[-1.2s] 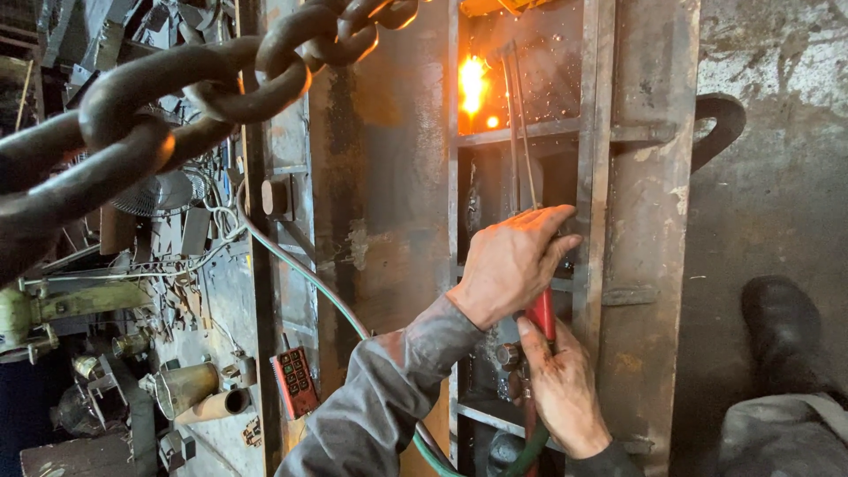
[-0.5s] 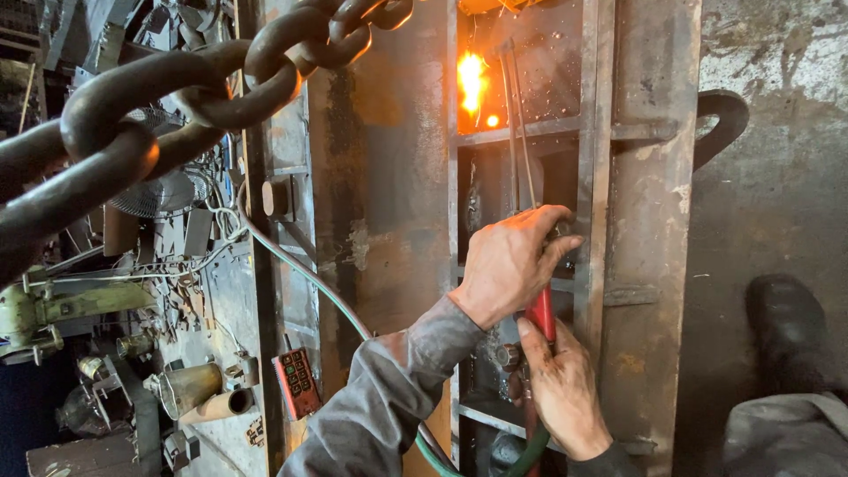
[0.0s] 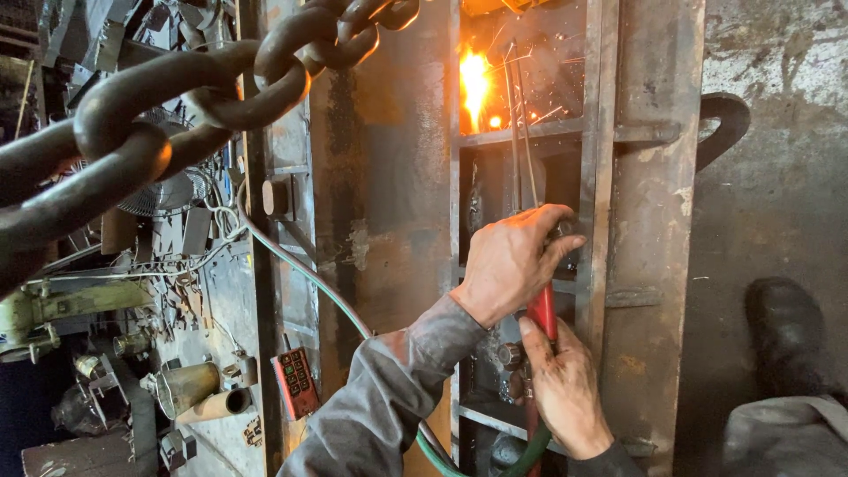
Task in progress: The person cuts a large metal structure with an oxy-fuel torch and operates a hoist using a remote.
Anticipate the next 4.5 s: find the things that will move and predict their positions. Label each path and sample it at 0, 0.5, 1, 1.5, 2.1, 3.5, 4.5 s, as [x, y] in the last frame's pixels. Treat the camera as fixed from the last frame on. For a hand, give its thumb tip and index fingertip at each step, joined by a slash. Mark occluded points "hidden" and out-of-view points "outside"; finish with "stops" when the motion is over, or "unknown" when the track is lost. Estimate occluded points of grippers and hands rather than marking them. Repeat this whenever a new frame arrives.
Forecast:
red-handled oxy-fuel cutting torch with hoses: [535, 265] [537, 270] [580, 299] [594, 313] [522, 338] [449, 346] [422, 355]
left hand: [582, 241]/[568, 214] [579, 248]/[569, 222] [599, 324]/[592, 272] [555, 451]/[539, 413] [462, 372]/[477, 353] [425, 367]/[452, 367] [405, 370]/[431, 367]
right hand: [526, 321]/[515, 324] [528, 326]/[523, 324] [564, 380]/[566, 360] [587, 408]/[573, 399] [529, 436]/[531, 423] [457, 435]/[467, 411] [424, 429]/[429, 436]

